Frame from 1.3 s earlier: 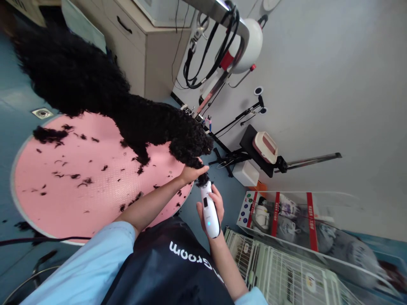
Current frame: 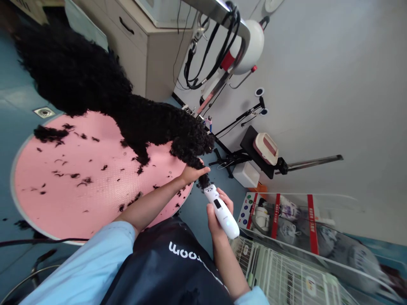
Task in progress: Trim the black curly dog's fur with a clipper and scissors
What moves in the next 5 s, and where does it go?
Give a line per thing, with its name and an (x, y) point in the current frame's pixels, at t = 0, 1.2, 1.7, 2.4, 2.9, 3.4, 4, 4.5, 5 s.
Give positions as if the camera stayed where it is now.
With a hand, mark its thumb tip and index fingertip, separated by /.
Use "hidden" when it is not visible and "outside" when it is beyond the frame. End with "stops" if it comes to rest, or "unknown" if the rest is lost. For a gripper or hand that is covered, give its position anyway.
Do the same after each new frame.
white electric clipper: (221, 211) (206, 209) (203, 208) (215, 207) (214, 206) (232, 213) (224, 209) (218, 231) (220, 244)
black curly dog: (132, 114) (129, 115) (128, 114) (128, 115) (130, 114) (131, 116) (130, 117) (138, 122) (145, 128)
left hand: (209, 168)/(201, 168) (213, 159)/(203, 164) (213, 160)/(204, 164) (213, 161)/(204, 165) (212, 162)/(204, 163) (209, 161)/(203, 162) (207, 159)/(200, 161) unknown
right hand: (210, 205)/(219, 198) (197, 202)/(209, 195) (196, 199)/(206, 193) (202, 201)/(214, 193) (202, 205)/(212, 194) (220, 203)/(231, 201) (213, 201)/(224, 199) (205, 224)/(216, 219) (205, 236)/(217, 227)

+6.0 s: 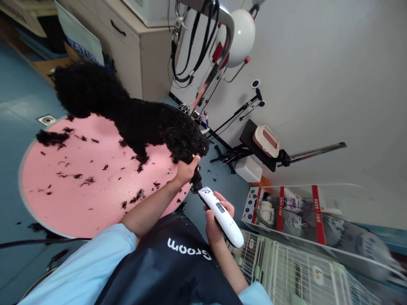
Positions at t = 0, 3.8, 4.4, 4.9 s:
white electric clipper: (222, 217) hidden (162, 225) (163, 225)
black curly dog: (135, 119) (158, 145) (154, 134) (157, 142)
left hand: (200, 155)/(195, 164) (174, 188)/(173, 184) (172, 184)/(173, 181) (172, 185)/(172, 183)

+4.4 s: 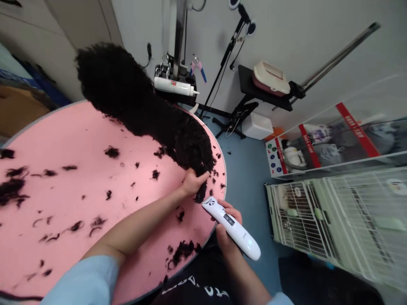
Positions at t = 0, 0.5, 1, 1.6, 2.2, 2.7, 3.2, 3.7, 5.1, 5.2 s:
white electric clipper: (232, 227) (230, 225) (221, 228) (226, 216) (220, 224) (199, 217) (206, 231) (215, 247) (208, 241) (207, 239)
black curly dog: (146, 112) (158, 118) (159, 120) (151, 117) (148, 115) (144, 113) (145, 114) (149, 116) stops
left hand: (208, 170)/(207, 166) (209, 171)/(206, 169) (210, 172)/(207, 171) (210, 172)/(209, 173) (210, 173)/(210, 174) (211, 170)/(212, 172) (214, 188)/(196, 186) (218, 193)/(208, 189) (218, 191)/(214, 189) (218, 191)/(214, 188)
right hand: (218, 223)/(225, 209) (219, 225)/(224, 210) (208, 222)/(220, 211) (222, 217)/(224, 205) (207, 222)/(217, 210) (190, 219)/(195, 202) unknown

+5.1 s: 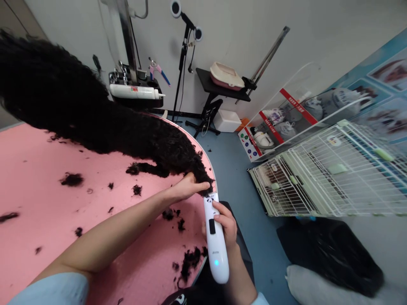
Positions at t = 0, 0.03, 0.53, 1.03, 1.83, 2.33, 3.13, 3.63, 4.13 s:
white electric clipper: (215, 237) (213, 235) (215, 243) (214, 237) (222, 245) (210, 235) (210, 242) (206, 235) (224, 241)
right hand: (207, 222)/(214, 216) (209, 221)/(213, 216) (209, 233)/(214, 231) (212, 226)/(212, 219) (207, 230)/(217, 223) (211, 223)/(207, 219) (210, 233)/(209, 229) (209, 227)/(204, 222) (206, 243)/(217, 221)

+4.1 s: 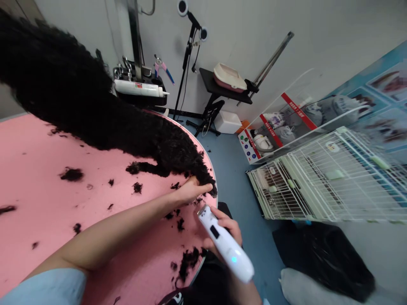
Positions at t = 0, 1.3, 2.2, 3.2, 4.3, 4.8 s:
white electric clipper: (225, 242) (213, 239) (213, 246) (210, 235) (238, 238) (222, 233)
black curly dog: (114, 123) (115, 122) (113, 119) (119, 113) (118, 103) (129, 93)
right hand: (207, 243)/(218, 222) (185, 233)/(211, 220) (204, 226)/(212, 231) (202, 219)/(211, 220) (226, 238)/(234, 221) (207, 228)/(220, 213)

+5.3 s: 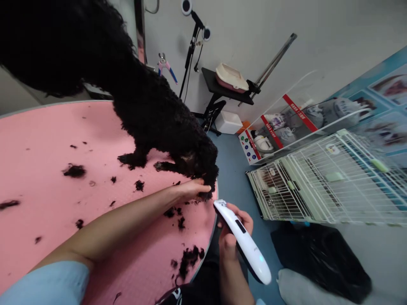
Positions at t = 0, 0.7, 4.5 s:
white electric clipper: (242, 240) (234, 233) hidden
black curly dog: (132, 93) (124, 89) (143, 78)
left hand: (215, 190)/(211, 189) (214, 205)/(211, 207) (238, 183)/(233, 182)
right hand: (226, 238)/(239, 213) (218, 235)/(220, 224) unknown

